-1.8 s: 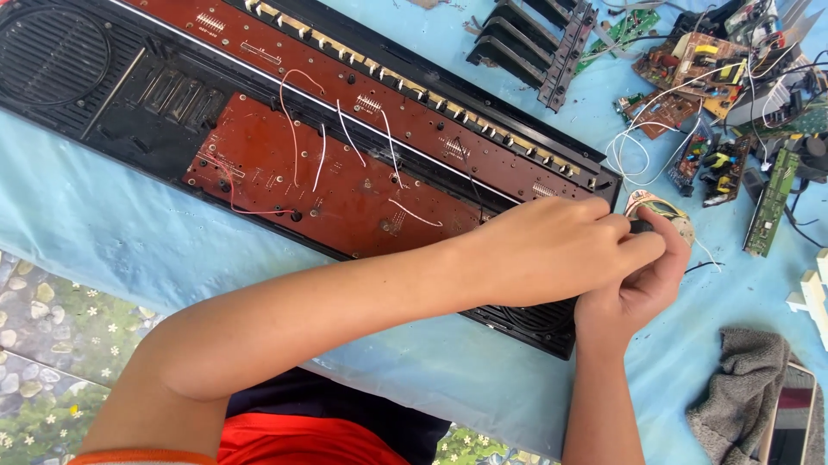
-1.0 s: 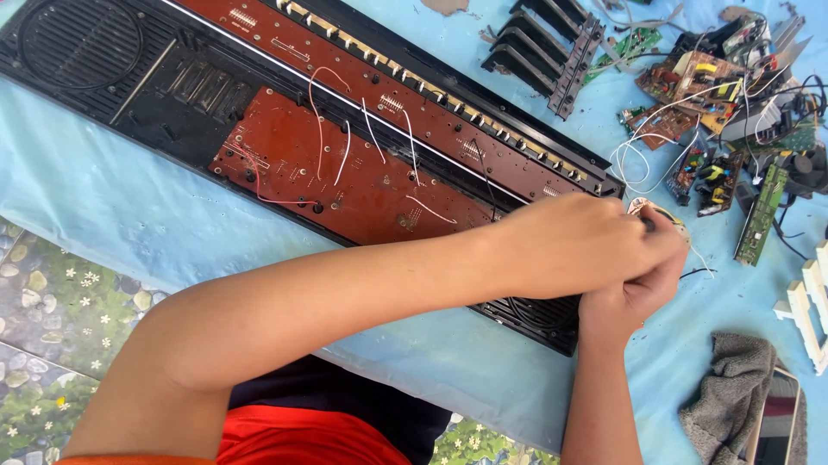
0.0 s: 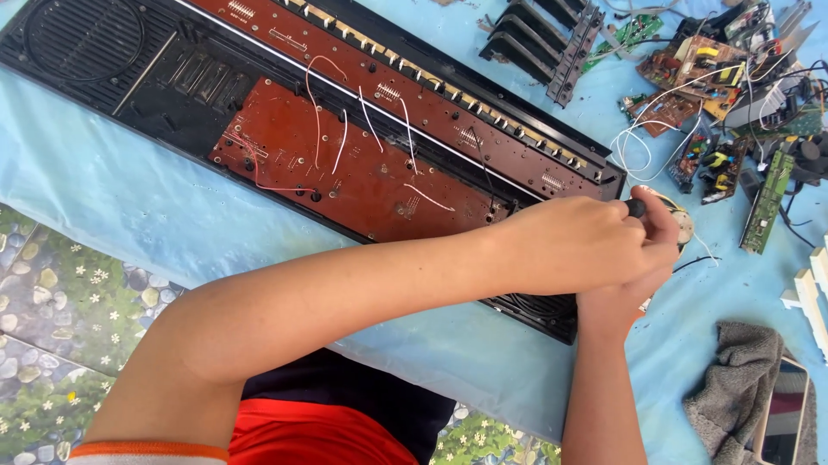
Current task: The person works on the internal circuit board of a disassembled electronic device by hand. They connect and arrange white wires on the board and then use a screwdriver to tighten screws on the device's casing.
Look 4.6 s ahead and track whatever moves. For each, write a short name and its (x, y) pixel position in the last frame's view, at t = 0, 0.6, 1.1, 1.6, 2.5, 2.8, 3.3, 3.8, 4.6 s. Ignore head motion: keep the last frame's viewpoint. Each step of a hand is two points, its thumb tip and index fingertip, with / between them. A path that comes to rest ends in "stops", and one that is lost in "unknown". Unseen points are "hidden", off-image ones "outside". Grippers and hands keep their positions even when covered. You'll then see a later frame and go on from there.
black screwdriver: (634, 208) (589, 224) (593, 223) (583, 226) (598, 220) (593, 221) (612, 211) (582, 225) (590, 221)
clear-handled tester screwdriver: (543, 199) (568, 207) (579, 205) (545, 185) hidden hidden hidden hidden hidden
left hand: (607, 232)/(654, 216) (572, 212)/(585, 179) (578, 208)/(591, 189) (556, 201)/(541, 181) (566, 242)/(564, 237) (612, 201)/(622, 186) (594, 234)/(608, 226) (583, 207)/(546, 193) (588, 183)/(588, 179)
right hand: (605, 218)/(644, 191) (622, 220)/(633, 197) stops

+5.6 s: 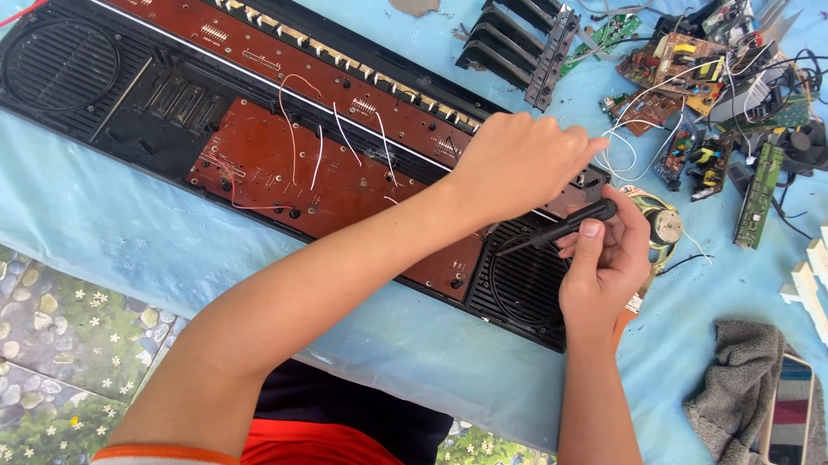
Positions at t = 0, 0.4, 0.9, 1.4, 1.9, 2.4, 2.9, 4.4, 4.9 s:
black screwdriver: (559, 229) (590, 212) (564, 226) (555, 233) (566, 228) (554, 231) (584, 211) (549, 235) (557, 237)
left hand: (596, 140)/(552, 165) (593, 199)/(569, 195) (541, 265)/(515, 267) (577, 162)/(561, 171) (541, 264)/(519, 267) (561, 164)/(564, 160) (555, 239)/(537, 238) (550, 161)/(530, 168) (528, 251)/(518, 234)

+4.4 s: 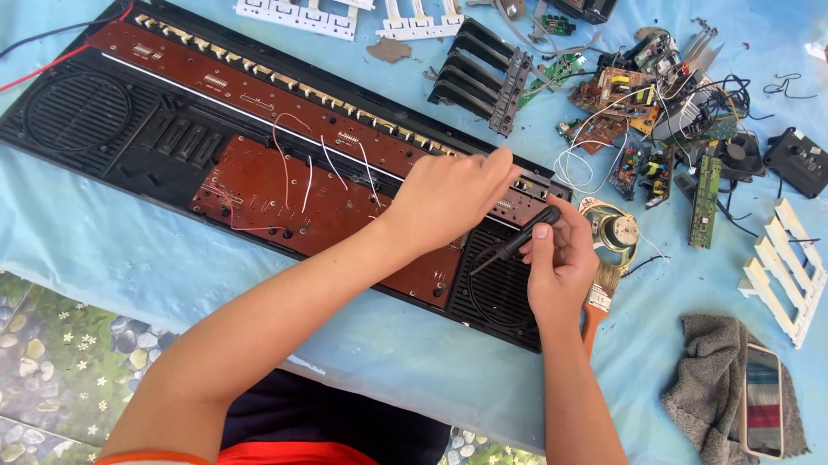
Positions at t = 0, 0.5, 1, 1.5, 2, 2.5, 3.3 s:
black screwdriver: (516, 240) (524, 243) (542, 242) (536, 246) (505, 246) (531, 239) (508, 247)
clear-handled tester screwdriver: hidden (490, 217) (510, 220) (415, 299) (357, 314) (361, 306) (353, 317)
left hand: (506, 173)/(490, 180) (492, 249)/(482, 235) (513, 236)/(510, 213) (399, 321)/(377, 318) (333, 317)/(330, 310) (330, 310)/(328, 288) (317, 317)/(329, 297)
right hand: (547, 227)/(552, 203) (545, 227)/(562, 211) (573, 226)/(586, 219) (568, 233)/(576, 235) (521, 238)/(540, 240) (557, 233)/(574, 240) (516, 258)/(530, 251)

